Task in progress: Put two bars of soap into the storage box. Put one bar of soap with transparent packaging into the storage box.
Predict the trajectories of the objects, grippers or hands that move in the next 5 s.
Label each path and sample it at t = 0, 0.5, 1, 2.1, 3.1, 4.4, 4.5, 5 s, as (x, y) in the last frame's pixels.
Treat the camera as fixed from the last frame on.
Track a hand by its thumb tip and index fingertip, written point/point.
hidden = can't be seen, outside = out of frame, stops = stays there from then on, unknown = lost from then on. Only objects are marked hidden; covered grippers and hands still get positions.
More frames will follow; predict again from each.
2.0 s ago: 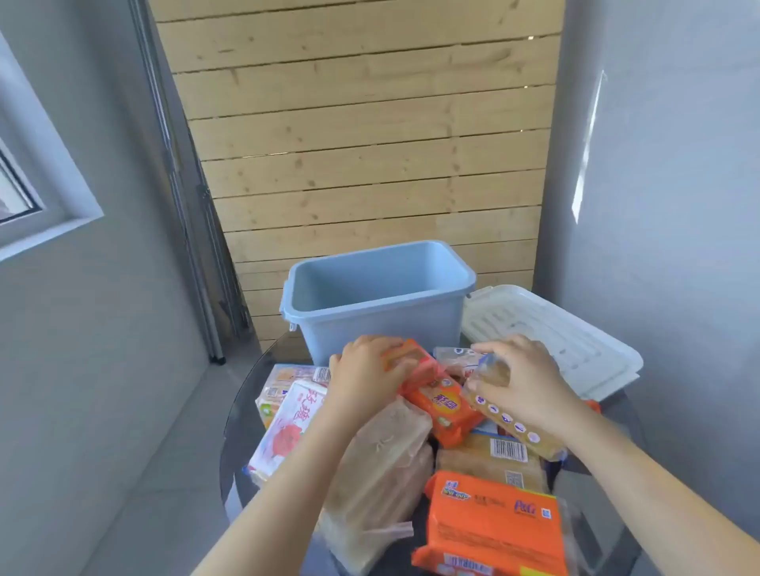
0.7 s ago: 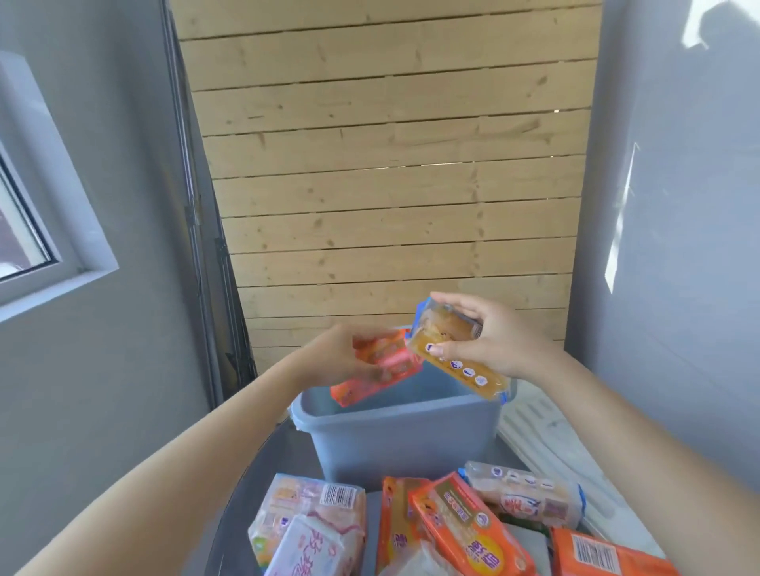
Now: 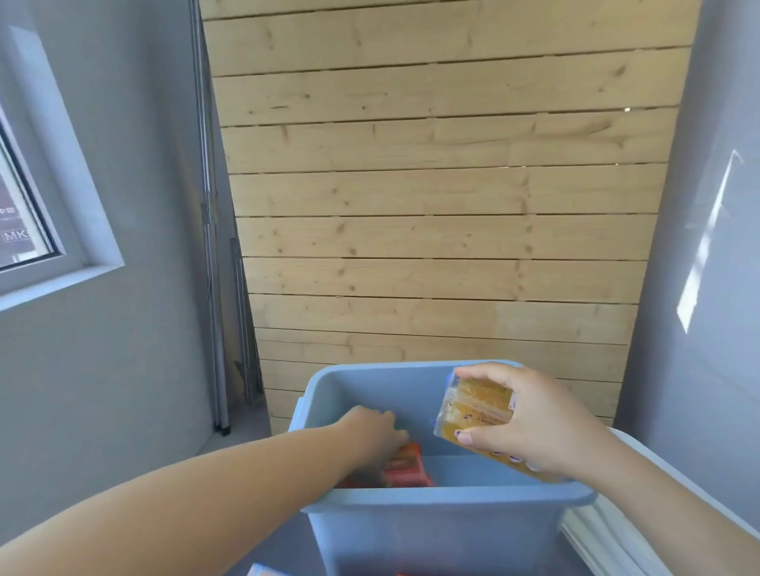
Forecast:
small orange-wrapped soap bar: (398, 472) (379, 468) stops
amber soap in clear blue-edged wrapper: (484, 422) (477, 426) (452, 460) (461, 462) hidden hidden hidden hidden
left hand: (389, 477)/(402, 432) (372, 458)/(377, 453) (401, 383)/(380, 409) (407, 381)/(391, 415) (388, 462)/(379, 492) unknown
right hand: (457, 434)/(449, 368) (447, 445)/(432, 377) (456, 476)/(422, 428) (440, 428)/(450, 435) (475, 491)/(456, 492) outside outside outside

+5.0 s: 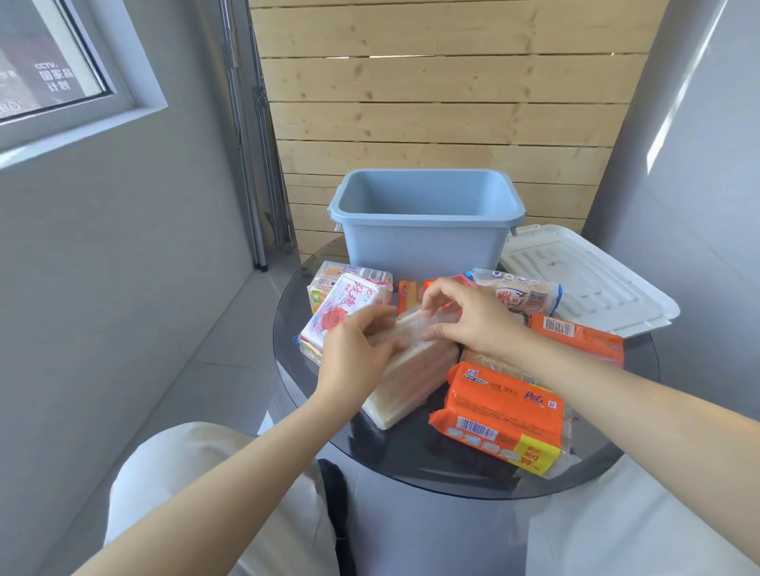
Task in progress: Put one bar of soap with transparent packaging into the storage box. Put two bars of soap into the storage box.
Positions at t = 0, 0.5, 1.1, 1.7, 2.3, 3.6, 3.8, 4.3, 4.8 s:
pale soap in transparent wrapper: (410, 368) (415, 362) (413, 362) (409, 318) (418, 147) (397, 216) (397, 211) (398, 201) (398, 201)
left hand: (402, 344)/(400, 318) (416, 372)/(394, 351) (414, 370)/(394, 334) (407, 302)/(395, 282) (408, 125)/(408, 112) (383, 211)/(385, 191) (389, 207)/(389, 187) (391, 190)/(395, 186) (365, 311)/(360, 275)
right hand: (419, 336)/(423, 317) (415, 324)/(431, 320) (429, 349)/(420, 328) (428, 293)/(425, 272) (433, 121)/(444, 113) (405, 210)/(407, 205) (410, 203)/(406, 196) (406, 192)/(403, 183) (363, 284)/(359, 273)

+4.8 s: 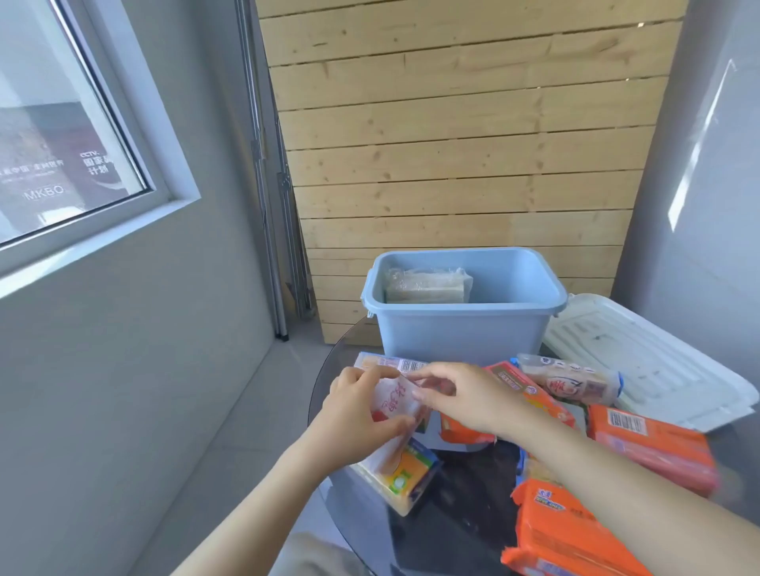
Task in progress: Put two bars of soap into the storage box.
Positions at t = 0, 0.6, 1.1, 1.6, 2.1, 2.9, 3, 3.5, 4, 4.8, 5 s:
white soap pack with rose print: (394, 410) (452, 403) (524, 378) (533, 393) (551, 321) (447, 281) (445, 296) (433, 314) stops
orange soap bar with yellow logo: (528, 393) (528, 393) (528, 393) (511, 427) (506, 358) (431, 329) (394, 329) hidden hidden hidden hidden
left hand: (413, 419)/(403, 375) (452, 431)/(452, 358) (518, 385)/(494, 348) (515, 367)/(501, 378) (530, 296)/(490, 290) (434, 271)/(434, 283) (428, 288)/(429, 300) (429, 275)/(409, 300) (419, 257)/(405, 297) (431, 257)/(434, 296) (426, 254)/(435, 295)
right hand: (409, 388)/(401, 372) (457, 382)/(458, 356) (552, 380)/(559, 370) (557, 392)/(560, 393) (568, 317)/(563, 309) (457, 279)/(447, 288) (455, 292)/(446, 301) (451, 319)/(439, 334) (464, 302)/(463, 326) (441, 291)/(446, 320) (442, 300)/(442, 306)

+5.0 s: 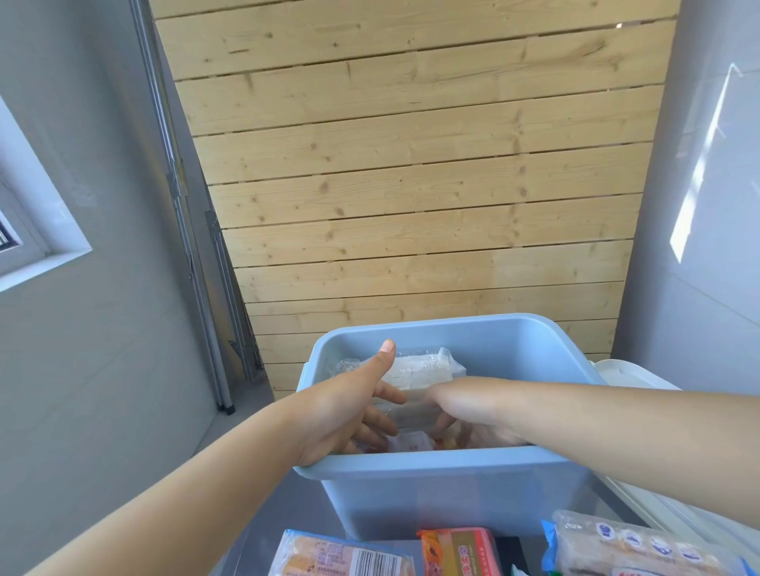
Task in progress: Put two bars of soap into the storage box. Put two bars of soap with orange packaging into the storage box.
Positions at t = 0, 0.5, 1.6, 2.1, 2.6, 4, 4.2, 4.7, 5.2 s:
large orange P&G soap twin pack: outside outside outside outside outside (502, 398) (496, 411) (470, 432) hidden
left hand: (389, 343)/(408, 398) (390, 342)/(408, 394) (549, 546)/(587, 570) outside outside (471, 393)/(470, 403) (476, 408)/(474, 426) (450, 401)/(451, 424) (470, 365)/(474, 417)
right hand: (419, 408)/(420, 422) (420, 409)/(422, 430) (637, 557)/outside outside outside (520, 365)/(514, 337) (516, 397)/(521, 390) (505, 419)/(513, 427) (480, 368)/(495, 410)

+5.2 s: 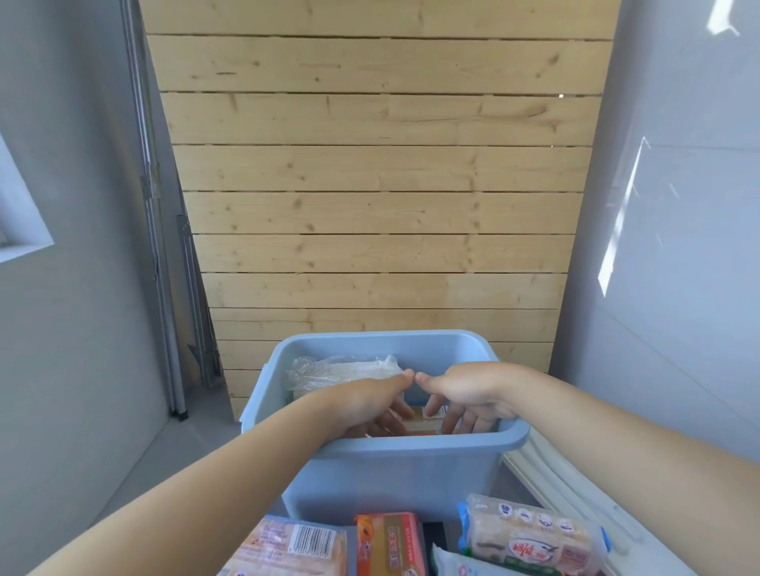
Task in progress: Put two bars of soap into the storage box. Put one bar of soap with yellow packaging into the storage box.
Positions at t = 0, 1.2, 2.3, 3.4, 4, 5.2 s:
peach soap twin pack with barcode: (291, 550) (281, 569) (353, 397) (330, 416) stops
left hand: (409, 370)/(411, 417) (229, 564)/(248, 531) (324, 361)/(294, 400) (308, 351)/(331, 379) (311, 414)/(333, 413) outside/(267, 566)
right hand: (418, 374)/(431, 413) (305, 569)/outside (377, 377)/(393, 383) (349, 413)/(361, 418) (357, 414)/(367, 412) outside

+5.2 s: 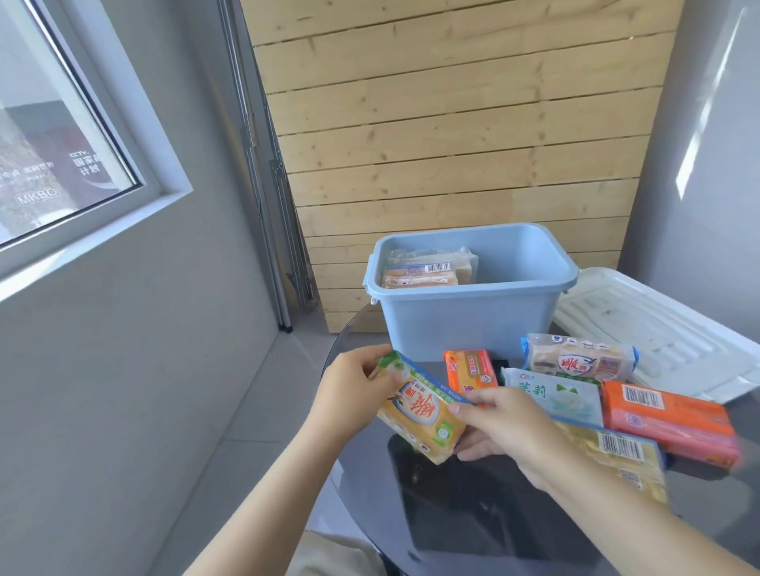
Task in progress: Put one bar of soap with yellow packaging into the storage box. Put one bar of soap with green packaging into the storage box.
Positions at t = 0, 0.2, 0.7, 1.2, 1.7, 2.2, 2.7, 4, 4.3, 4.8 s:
yellow soap pack with green and blue trim: (419, 406) (448, 346) (450, 230) (423, 249) (422, 241) (424, 250) (431, 249) (423, 251) stops
pale green jasmine soap pack: (555, 397) (555, 397) (555, 397) (555, 397) (555, 397) (555, 397) (555, 397) (553, 397) (546, 376) (545, 261)
left hand: (396, 371)/(399, 347) (424, 321)/(416, 292) (427, 211)/(425, 205) (405, 235)/(405, 238) (413, 247)/(414, 230) (419, 250)/(415, 247) (418, 241)/(419, 248) (536, 411)/(537, 358) (529, 390)/(527, 330) (530, 286)/(509, 226)
right hand: (449, 407)/(445, 409) (470, 344)/(471, 341) (473, 223)/(480, 207) (435, 242)/(437, 233) (436, 247)/(431, 230) (436, 255)/(434, 248) (447, 243)/(439, 239) (575, 389)/(566, 371) (578, 364)/(568, 347) (574, 248)/(577, 224)

